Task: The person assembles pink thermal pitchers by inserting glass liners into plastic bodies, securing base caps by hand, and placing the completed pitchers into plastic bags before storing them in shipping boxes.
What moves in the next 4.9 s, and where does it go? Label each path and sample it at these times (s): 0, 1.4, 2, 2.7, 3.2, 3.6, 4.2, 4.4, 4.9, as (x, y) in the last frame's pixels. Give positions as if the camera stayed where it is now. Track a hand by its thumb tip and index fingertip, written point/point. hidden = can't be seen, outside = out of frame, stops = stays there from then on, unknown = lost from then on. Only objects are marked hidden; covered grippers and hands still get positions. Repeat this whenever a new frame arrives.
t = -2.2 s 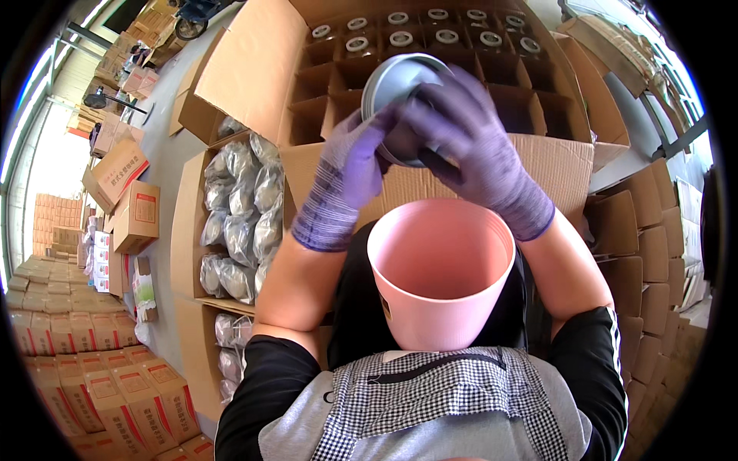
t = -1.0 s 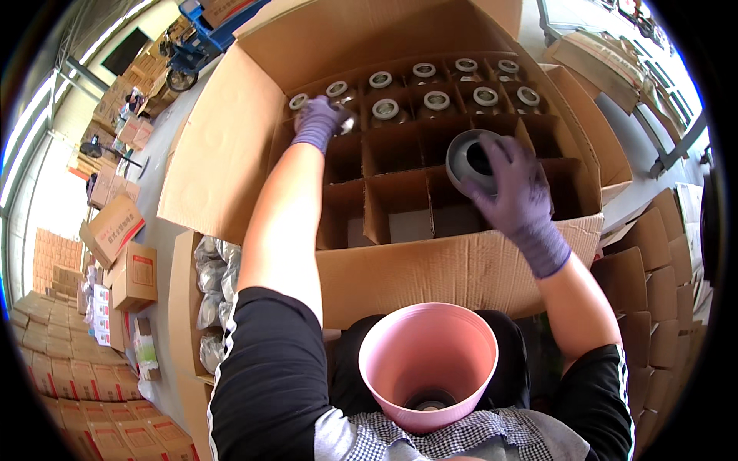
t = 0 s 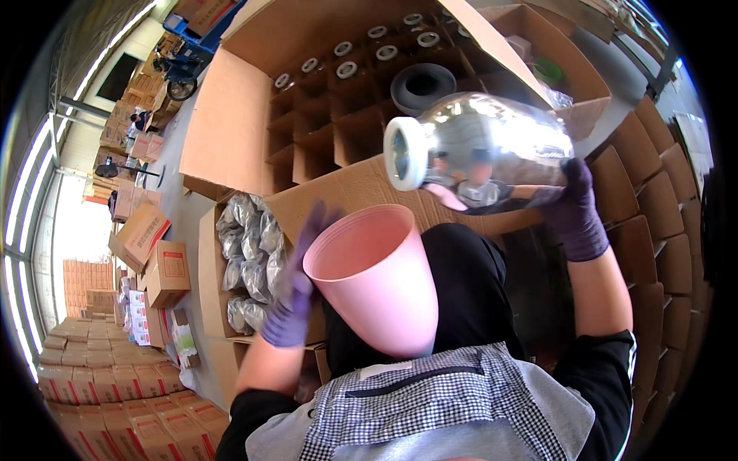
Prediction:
pink pitcher body: (375, 280) (460, 318) (443, 304) (385, 300) (378, 300) (378, 300) (363, 325) (369, 324) (355, 330)
gray base cap: (423, 89) (423, 89) (423, 89) (423, 89) (427, 94) (339, 166) (371, 262) (377, 256) (363, 264)
silver glass liner: (484, 153) hidden hidden (363, 288) (369, 299) (369, 299) hidden hidden hidden
left hand: (306, 249)/(341, 207) (376, 345)/(362, 306) (344, 324)/(374, 313) (351, 293)/(357, 271) (277, 211)/(290, 185) (267, 225)/(293, 180) (319, 354)/(348, 283) (343, 360)/(359, 277) (305, 282)/(304, 239)
right hand: (574, 158)/(530, 144) (526, 344)/(525, 302) (505, 369)/(508, 304) (388, 274)/(364, 251) (420, 103)/(405, 77) (365, 178)/(352, 147) (380, 247)/(363, 218) (384, 235)/(361, 219) (396, 270)/(365, 250)

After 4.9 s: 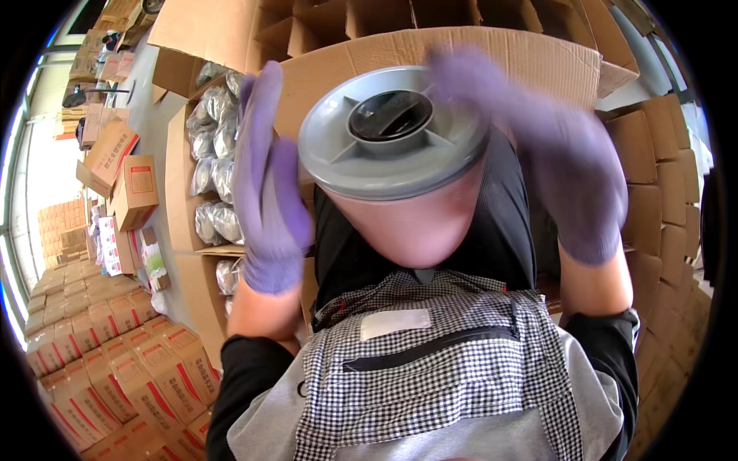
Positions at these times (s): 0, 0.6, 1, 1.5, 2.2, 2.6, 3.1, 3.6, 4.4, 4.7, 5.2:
pink pitcher body: (409, 219) (372, 240) (418, 234) (361, 165) (378, 161) (394, 157) (441, 153) (397, 144) (405, 153) (394, 167) (399, 172)
gray base cap: (394, 130) (372, 143) (458, 116) (361, 99) (377, 87) (395, 87) (420, 85) (392, 78) (409, 81) (396, 98) (407, 102)
left hand: (309, 141)/(313, 83) (339, 212)/(347, 100) (387, 129)/(386, 61) (318, 130)/(335, 96) (335, 158)/(350, 88) (366, 145)/(360, 79) (409, 127)/(396, 83) (345, 112)/(356, 74) (370, 133)/(373, 74) (340, 109)/(360, 87) (343, 134)/(364, 111)
right hand: (514, 115)/(439, 84) (481, 148)/(386, 106) (481, 39)/(428, 60) (426, 118)/(386, 50) (470, 87)/(406, 70) (496, 35)/(415, 58) (494, 54)/(438, 61) (537, 69)/(436, 60) (528, 48)/(445, 52) (527, 64)/(442, 77) (517, 86)/(450, 95)

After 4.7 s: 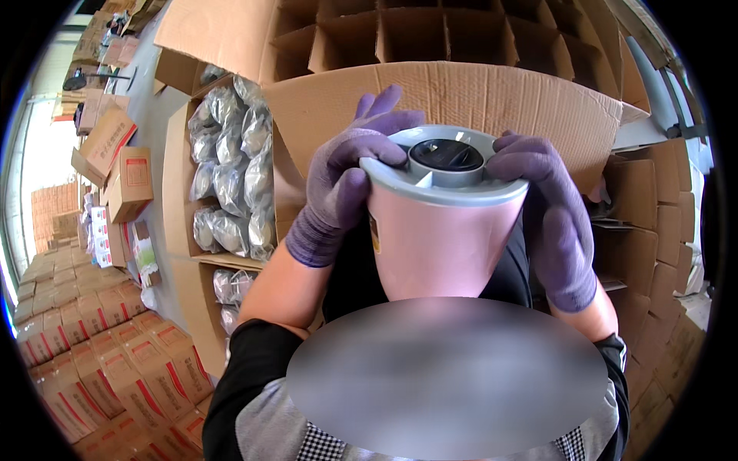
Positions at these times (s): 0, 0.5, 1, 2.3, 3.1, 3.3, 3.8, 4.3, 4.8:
pink pitcher body: (441, 242) (448, 241) (490, 262) (491, 305) (457, 272) (465, 272) (453, 269) stops
gray base cap: (445, 164) (453, 174) (573, 251) (561, 359) (516, 324) (499, 311) (442, 268) stops
clear plastic bag: hidden hidden hidden hidden (299, 364) (287, 379) (279, 186) outside (447, 210)
left hand: (398, 181)/(414, 151) (404, 213)/(419, 183) (471, 239)/(483, 189) (407, 347)/(405, 344) (289, 364)/(283, 365) (286, 375)/(281, 378) unknown
right hand: (583, 185)/(497, 158) (568, 200)/(500, 177) (609, 285)/(584, 259) (563, 311)/(549, 303) (422, 290)/(420, 236) (434, 286)/(433, 232) (458, 301)/(410, 123) (453, 13)/outside (530, 304)/(521, 295)

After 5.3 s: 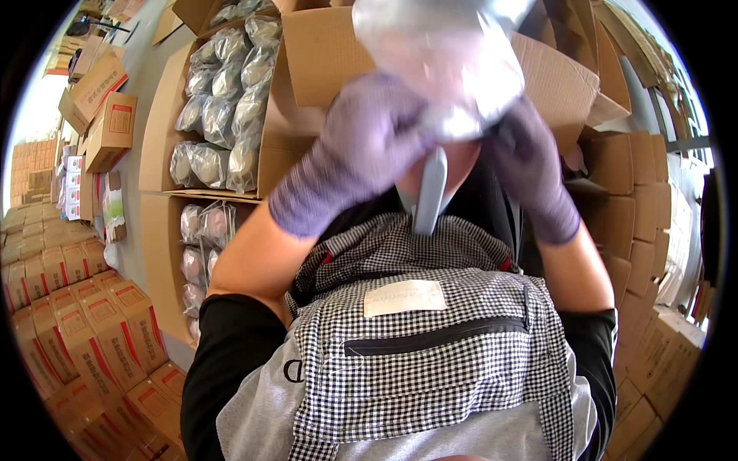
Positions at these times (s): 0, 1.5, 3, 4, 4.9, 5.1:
pink pitcher body: (438, 121) (609, 206) (614, 187) (568, 194) hidden hidden
clear plastic bag: (444, 63) (613, 209) (620, 186) (569, 197) hidden hidden
pink pitcher body: hidden hidden hidden hidden (245, 283) (187, 225)
left hand: (430, 136)/(428, 122) (439, 217)/(447, 212) (504, 234)/(514, 221) (546, 260)/(559, 242) (230, 299)/(196, 288) (182, 305)/(118, 288)
right hand: (482, 138)/(478, 100) (645, 217)/(650, 206) (648, 200)/(650, 190) (585, 215)/(589, 208) (459, 149)/(448, 119) (340, 116)/(345, 96)

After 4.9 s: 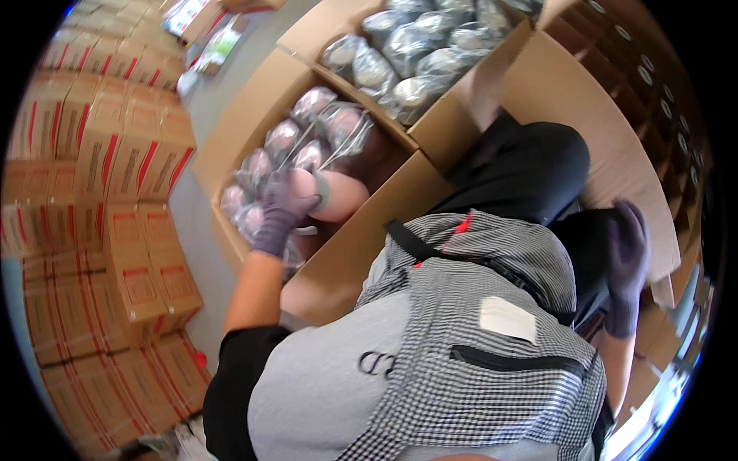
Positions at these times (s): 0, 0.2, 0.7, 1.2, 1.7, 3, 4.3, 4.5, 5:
pink pitcher body: (330, 195) (392, 100) (610, 202) (641, 194) (639, 202) (626, 197) (626, 173) stops
gray base cap: hidden hidden (613, 155) (627, 179) (632, 207) (616, 176) (650, 101) (644, 116) (659, 104)
left hand: (313, 196)/(287, 163) (345, 160)/(295, 76) (576, 215)/(590, 150) (659, 182)/(664, 155) (645, 198)/(659, 157) (657, 157)/(660, 155) (672, 125)/(668, 110) (664, 132)/(665, 118) (674, 120)/(672, 107)
right hand: (612, 225)/(617, 202) (585, 147)/(576, 134) (655, 178)/(646, 182) (671, 165)/(655, 153) (668, 174)/(653, 173) (666, 185)/(656, 164) (668, 132)/(683, 123) (685, 131)/(669, 128) unknown

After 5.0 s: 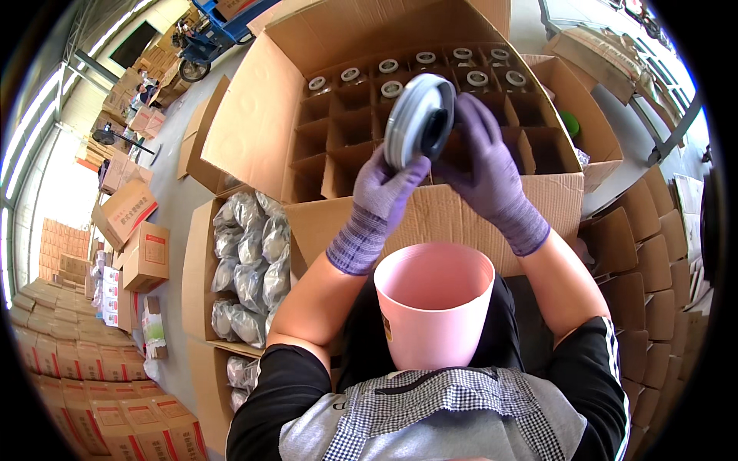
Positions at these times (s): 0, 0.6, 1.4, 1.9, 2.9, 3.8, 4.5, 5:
silver glass liner: (392, 91) (400, 84) (454, 122) (573, 240) hidden hidden (399, 322) (412, 337)
pink pitcher body: (434, 305) (434, 305) (434, 305) (431, 322) (493, 359) (470, 372) (408, 341) (416, 339)
gray base cap: (420, 122) (461, 132) (460, 130) (460, 130) (460, 130) (460, 130) (460, 130) (466, 145)
left hand: (422, 161)/(414, 132) (407, 86)/(393, 75) (305, 123)/(327, 110) (389, 307)/(360, 228) (435, 378)/(399, 326) (398, 403)/(402, 376) (398, 316)/(410, 286) (373, 232)/(384, 194)
right hand: (441, 160)/(459, 92) (456, 131)/(465, 110) (504, 165)/(468, 131) (616, 247)/(581, 214) (554, 366)/(541, 335) (528, 418)/(542, 358) (444, 204)/(431, 179) (440, 136)/(430, 112)

